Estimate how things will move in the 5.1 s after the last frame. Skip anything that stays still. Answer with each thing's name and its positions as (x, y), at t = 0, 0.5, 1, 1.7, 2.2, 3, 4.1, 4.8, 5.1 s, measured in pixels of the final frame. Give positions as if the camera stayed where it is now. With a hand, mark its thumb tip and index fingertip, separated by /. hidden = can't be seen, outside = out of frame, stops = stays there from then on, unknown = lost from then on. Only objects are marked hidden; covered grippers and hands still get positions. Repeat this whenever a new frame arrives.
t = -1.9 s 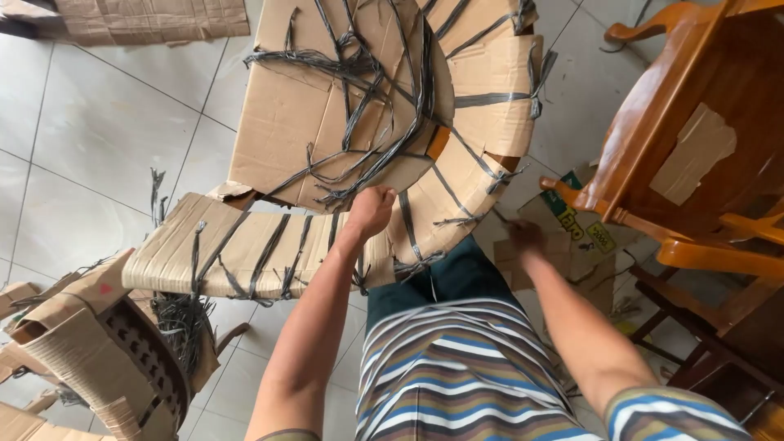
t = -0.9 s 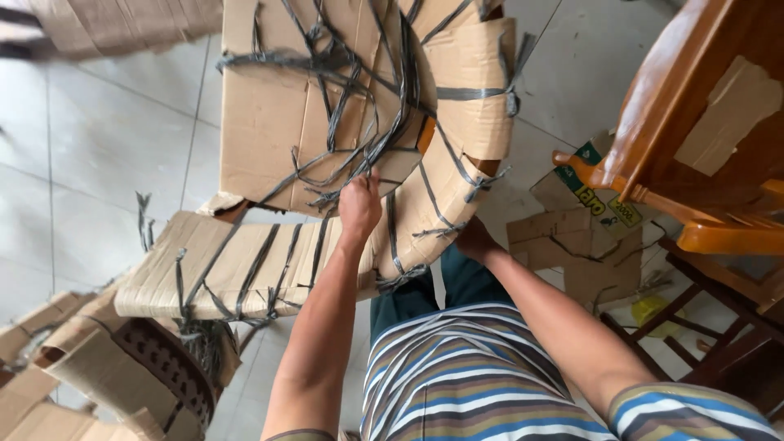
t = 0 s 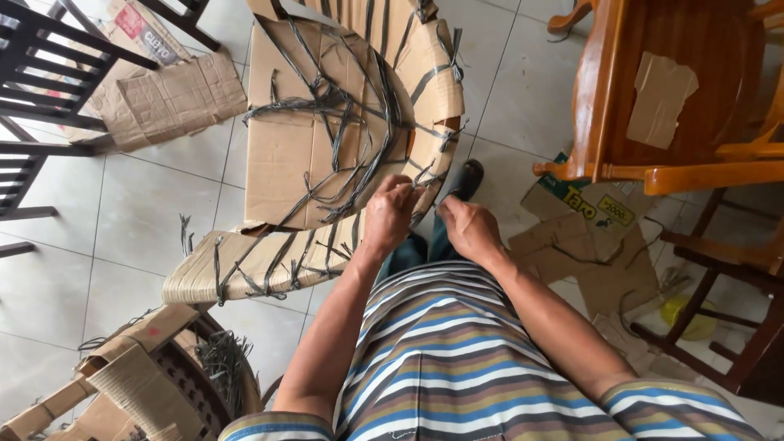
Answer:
black plastic twine piece: (425, 191) (429, 201) (438, 200) (420, 194) (424, 198) (413, 194) (414, 199) (410, 200) (420, 205)
left hand: (423, 193)/(415, 199) (432, 209)/(435, 204) (438, 207)/(430, 211) (427, 193)/(426, 216) (432, 192)/(424, 207) (418, 176)/(418, 198) (418, 212)/(408, 210) (395, 193)/(395, 192) (430, 208)/(418, 202)
right hand: (445, 213)/(441, 215) (435, 209)/(438, 214) (457, 171)/(452, 178) (427, 192)/(424, 185) (431, 204)/(430, 192) (420, 207)/(418, 197) (419, 202)/(417, 206) stops

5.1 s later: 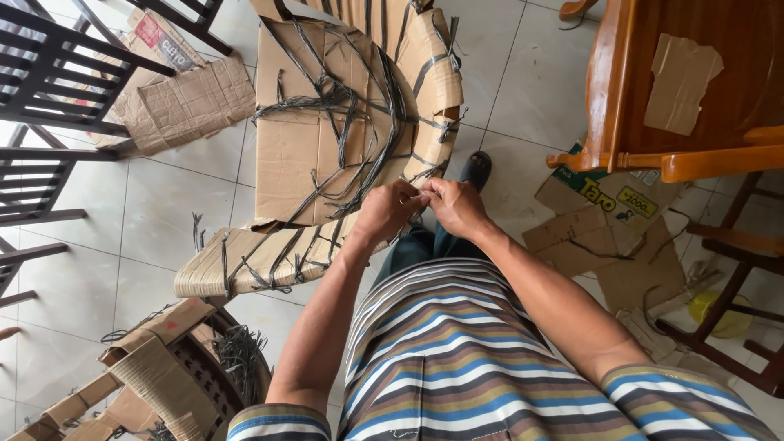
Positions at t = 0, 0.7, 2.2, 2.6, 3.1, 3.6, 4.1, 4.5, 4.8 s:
left hand: (428, 199)/(418, 194) (418, 203)/(418, 215) (425, 203)/(427, 194) (427, 199)/(420, 198) (431, 184)/(431, 184) (423, 202)/(413, 173) (424, 203)/(415, 175) (418, 197)/(412, 174) (415, 195)/(416, 195)
right hand: (423, 193)/(420, 197) (423, 191)/(421, 193) (422, 193)/(426, 199) (426, 186)/(414, 183) (426, 194)/(422, 187) (427, 187)/(430, 182) (425, 193)/(422, 189) (425, 195)/(421, 195) (422, 191)/(417, 194)

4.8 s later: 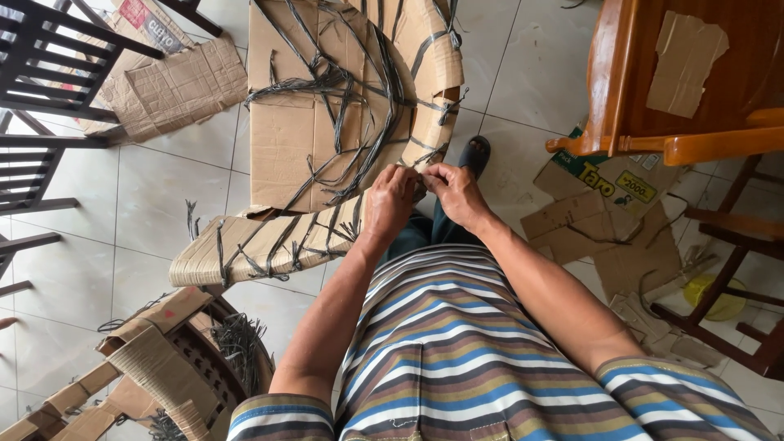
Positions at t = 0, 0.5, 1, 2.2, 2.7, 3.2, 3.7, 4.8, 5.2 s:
black plastic twine piece: (419, 175) (417, 174) (415, 176) (394, 179) stops
black plastic twine piece: hidden hidden hidden hidden hidden hidden (372, 130) (346, 223) (321, 233)
left hand: (413, 180)/(415, 180) (417, 183)/(416, 181) (410, 183)/(408, 186) (373, 200)/(372, 208) (372, 201)/(363, 201) (368, 201)/(358, 198) (369, 198)/(358, 195) (268, 252)/(290, 241) (245, 298)/(279, 301)
right hand: (421, 176)/(416, 179) (420, 175)/(418, 179) (426, 177)/(431, 182) (501, 142)/(497, 150) (371, 97)/(369, 99) (402, 115)/(398, 112) (382, 125)/(387, 120) (396, 196)/(394, 197) (388, 154)/(396, 160)

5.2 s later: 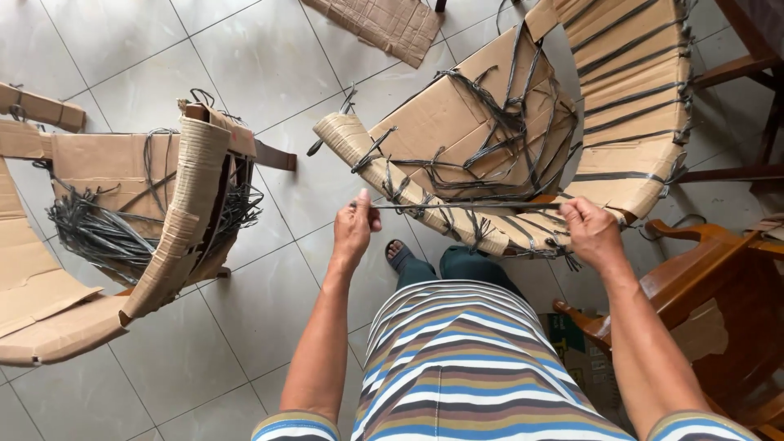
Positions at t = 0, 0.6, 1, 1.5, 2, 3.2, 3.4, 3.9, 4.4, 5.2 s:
black plastic twine piece: (466, 206) (414, 227) (439, 211) (428, 146) (398, 157) (351, 180) (355, 176) (386, 162) (374, 164) (370, 168)
left hand: (363, 190)/(378, 218) (406, 218)/(408, 236) (412, 224)/(413, 226) (370, 218)/(370, 221) (379, 217)/(382, 220) (327, 206)/(331, 220) (339, 191)/(343, 205) (395, 174)/(389, 164) (383, 170)/(385, 172) (372, 169)/(377, 175)
right hand: (565, 206)/(560, 214) (422, 231)/(409, 220) (469, 195)/(465, 201) (456, 145)/(455, 146) (398, 167)/(397, 171) (432, 124)/(436, 135) (418, 137)/(424, 146) (392, 170)/(402, 171) (375, 159)/(363, 154) (381, 174)/(371, 165)

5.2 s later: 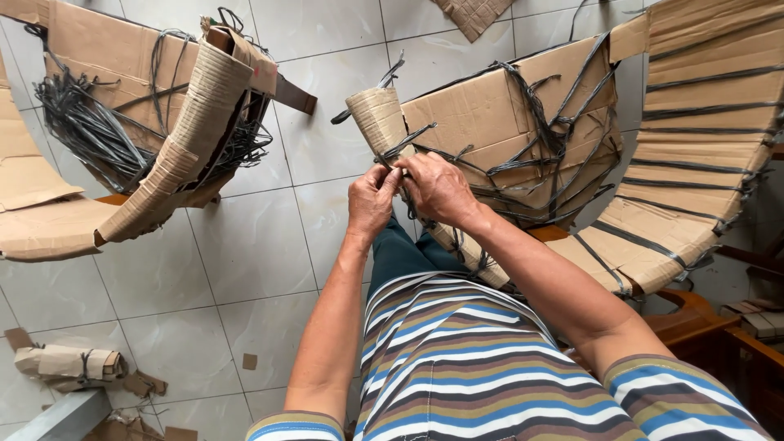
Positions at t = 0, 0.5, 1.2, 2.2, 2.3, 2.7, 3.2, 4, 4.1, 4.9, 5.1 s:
black plastic twine piece: (394, 169) (392, 180) (395, 183) (397, 177) (397, 179) (406, 173) (422, 172) (399, 165) stops
left hand: (396, 170)/(399, 176) (392, 180)/(393, 194) (392, 178)/(396, 189) (394, 177)/(391, 176) (402, 188)/(394, 179) (381, 185)/(388, 200) (396, 167)/(403, 172) (407, 166)/(407, 163) (401, 162)/(402, 160) (395, 178)/(383, 153) (393, 176)/(389, 156)
right hand: (405, 180)/(397, 168) (407, 192)/(404, 176) (417, 188)/(406, 175) (401, 179)/(396, 182) (399, 178)/(395, 182) (425, 165)/(427, 169) (448, 170)/(449, 176) (409, 165)/(398, 164) (407, 171)/(399, 165) stops

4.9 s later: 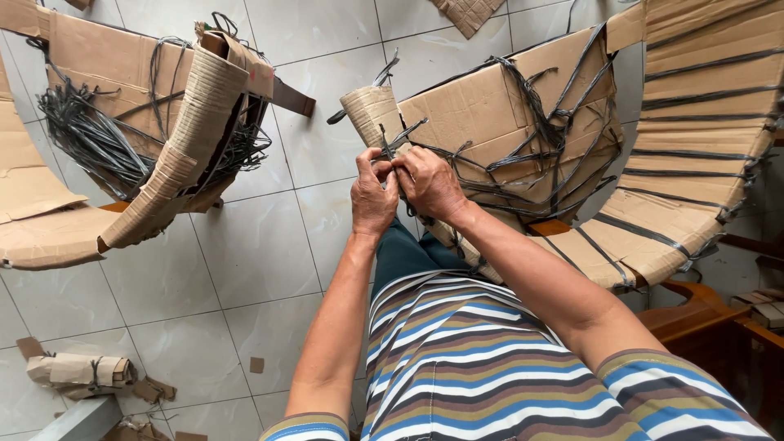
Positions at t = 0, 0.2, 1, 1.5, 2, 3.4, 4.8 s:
black plastic twine piece: (391, 159) (395, 160) (399, 175) (398, 173) (403, 174) (400, 161) (400, 161)
black plastic twine piece: hidden hidden hidden hidden hidden (489, 192) (482, 253)
left hand: (393, 175)/(379, 151) (390, 174)/(385, 154) (397, 175)/(393, 171) (385, 179)/(386, 179) (383, 187)/(382, 185) (396, 173)/(364, 171) (467, 245)/(471, 232)
right hand: (398, 168)/(394, 165) (400, 172)/(396, 168) (396, 172)/(394, 172) (405, 164)/(400, 155) (427, 170)/(419, 159) (510, 204)/(508, 191) (501, 261)/(484, 254)

